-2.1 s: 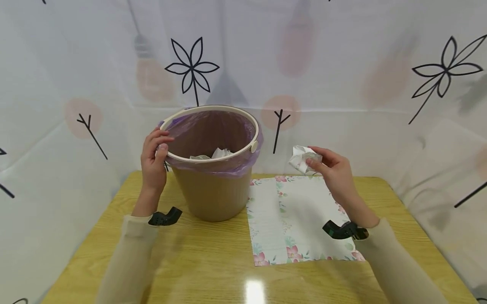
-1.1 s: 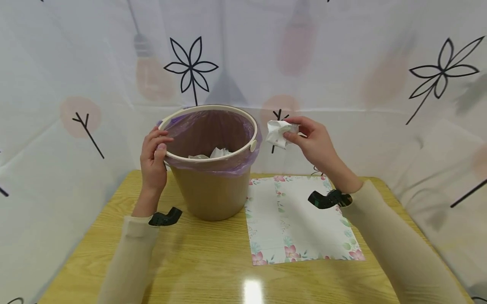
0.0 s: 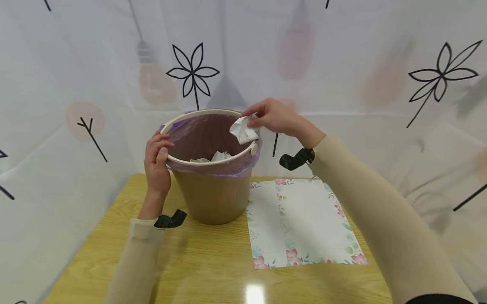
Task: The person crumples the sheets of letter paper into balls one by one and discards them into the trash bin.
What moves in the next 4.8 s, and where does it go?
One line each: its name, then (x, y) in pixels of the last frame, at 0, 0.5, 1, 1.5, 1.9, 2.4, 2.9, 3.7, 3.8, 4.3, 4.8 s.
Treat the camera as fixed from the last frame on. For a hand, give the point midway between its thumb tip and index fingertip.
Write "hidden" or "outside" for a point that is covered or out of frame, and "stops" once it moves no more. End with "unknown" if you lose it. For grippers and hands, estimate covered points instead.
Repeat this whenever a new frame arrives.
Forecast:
crumpled white paper ball: (244, 129) (232, 132) (223, 141) (206, 157) stops
left hand: (174, 147) (173, 148) (172, 147) (172, 148) (173, 148) (172, 147) (171, 146) (161, 145) (158, 149) (166, 176) (199, 205)
right hand: (251, 121) (237, 124) (229, 135) (231, 134) (241, 131) (279, 135) (312, 158) (335, 186) (337, 189) (340, 200) (344, 205)

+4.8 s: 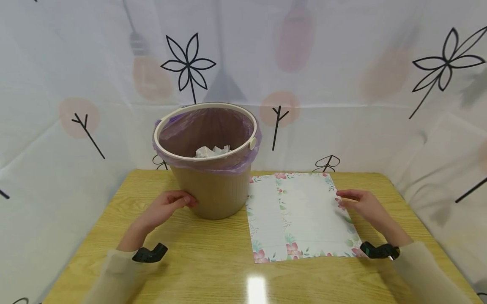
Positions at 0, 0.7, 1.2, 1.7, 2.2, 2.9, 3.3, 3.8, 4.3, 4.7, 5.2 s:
floral letter paper sheet: (316, 214) (316, 214) (316, 214) (316, 214) (316, 214) (313, 212) (310, 211) (306, 206) (299, 205) (298, 197) (301, 188)
left hand: (198, 201) (255, 225) (275, 216) (290, 201) (289, 204) (290, 204) (293, 205) (295, 202) (299, 199) (301, 197) (294, 192)
right hand: (345, 199) (345, 208) (346, 204) (346, 205) (346, 206) (344, 207) (340, 204) (328, 196) (321, 195) (316, 194) (321, 191)

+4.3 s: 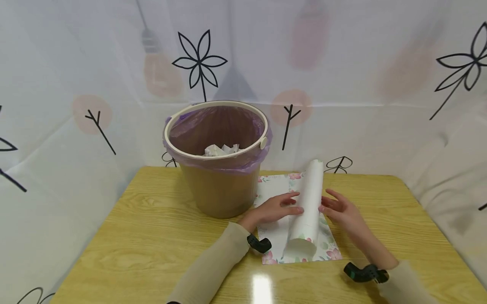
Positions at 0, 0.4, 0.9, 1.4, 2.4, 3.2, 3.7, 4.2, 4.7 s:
floral letter paper sheet: (310, 207) (308, 200) (311, 190) (314, 188) (319, 189) (309, 199) (309, 199) (315, 196) (311, 194)
left hand: (309, 201) (311, 199) (304, 194) (299, 192) (309, 198) (305, 189) (307, 186) (307, 199) (309, 202)
right hand: (332, 198) (327, 196) (333, 194) (333, 192) (328, 182) (322, 194) (318, 199) (330, 194) (319, 198)

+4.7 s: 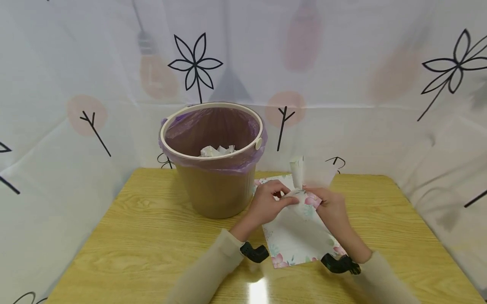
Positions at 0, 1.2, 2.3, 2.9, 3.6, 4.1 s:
floral letter paper sheet: (305, 193) (298, 192) (297, 193) (297, 187) (300, 186) (305, 193)
left hand: (303, 201) (293, 181) (294, 182) (294, 181) (300, 185) (301, 187)
right hand: (313, 197) (322, 189) unknown

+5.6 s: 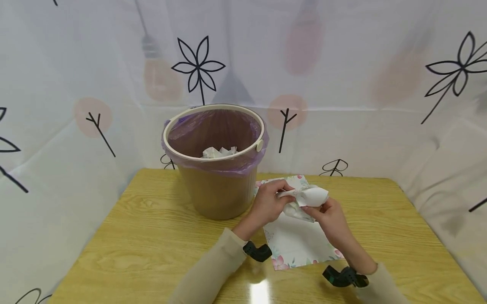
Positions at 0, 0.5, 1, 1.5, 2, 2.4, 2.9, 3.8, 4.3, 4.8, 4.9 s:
floral letter paper sheet: (304, 200) (305, 205) (305, 208) (306, 205) (306, 199) (299, 192) (303, 187) (298, 189) (298, 199) stops
left hand: (303, 197) (304, 199) (308, 211) (305, 207) (302, 199) (305, 195) (304, 192) (300, 192) (300, 199) (304, 199) (302, 195)
right hand: (311, 201) (310, 203) (316, 203) (317, 201) (314, 199) (314, 192) (310, 186) (314, 191) (311, 199) stops

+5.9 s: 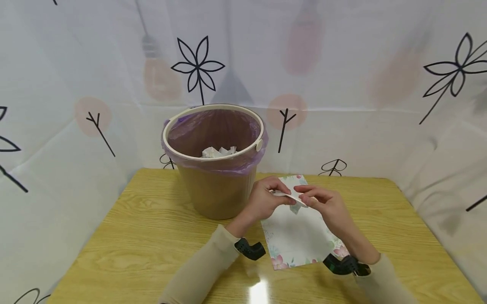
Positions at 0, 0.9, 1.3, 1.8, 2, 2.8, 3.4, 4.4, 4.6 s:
floral letter paper sheet: (294, 199) (296, 193) (297, 205) (298, 208) (298, 208) (293, 200) (294, 199) (297, 197) (300, 197)
left hand: (300, 197) (297, 183) (299, 195) (300, 206) (305, 206) (304, 197) (302, 195) (276, 200) (261, 206)

